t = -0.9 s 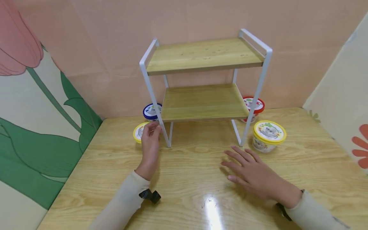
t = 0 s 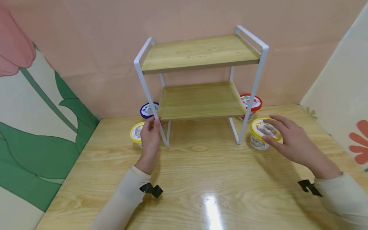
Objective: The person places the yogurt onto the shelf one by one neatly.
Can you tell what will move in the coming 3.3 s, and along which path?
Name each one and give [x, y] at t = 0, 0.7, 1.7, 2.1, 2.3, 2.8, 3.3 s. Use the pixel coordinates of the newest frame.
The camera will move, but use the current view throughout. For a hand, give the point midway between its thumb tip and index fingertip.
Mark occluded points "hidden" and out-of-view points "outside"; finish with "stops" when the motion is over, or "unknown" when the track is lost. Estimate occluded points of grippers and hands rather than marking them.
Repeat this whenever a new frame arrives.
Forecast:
white yogurt tub with yellow lid: [265, 134] [264, 134] [263, 137] [262, 141] [261, 144] [262, 146] [264, 147]
right hand: [270, 131] [272, 126] [270, 130] [268, 133] [268, 135] [268, 137] [276, 142]

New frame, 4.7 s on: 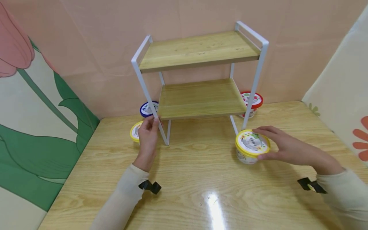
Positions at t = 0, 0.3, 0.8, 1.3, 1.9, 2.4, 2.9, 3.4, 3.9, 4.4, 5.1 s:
white yogurt tub with yellow lid: [251, 147] [248, 147] [243, 148] [239, 148] [233, 149] [230, 149] [229, 149] stops
right hand: [262, 145] [260, 146] [255, 147] [249, 146] [242, 147] [241, 148] [240, 148] [239, 145] [235, 143] stops

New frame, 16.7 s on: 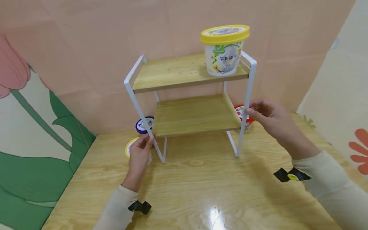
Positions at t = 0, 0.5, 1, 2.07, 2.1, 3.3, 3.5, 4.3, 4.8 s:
white yogurt tub with red lid: [244, 118] [244, 118] [246, 118] [246, 118] [246, 118] [250, 123] [251, 123] [252, 126] [253, 126]
right hand: [252, 110] [255, 106] [254, 111] [258, 110] [258, 110] [258, 120] [259, 121] [259, 117] [260, 121]

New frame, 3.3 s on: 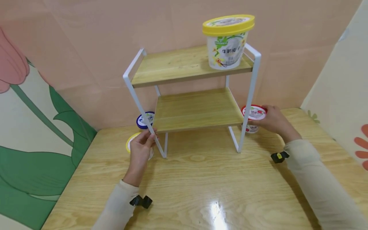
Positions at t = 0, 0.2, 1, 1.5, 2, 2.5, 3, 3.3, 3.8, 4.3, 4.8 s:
white yogurt tub with red lid: [253, 118] [253, 119] [255, 122] [255, 121] [256, 125] [257, 133] [259, 142] [260, 146] [260, 150] [259, 154] [259, 155]
right hand: [261, 116] [262, 117] [262, 112] [263, 116] [264, 121] [267, 128] [269, 137] [271, 142] [271, 146] [270, 151] [276, 152]

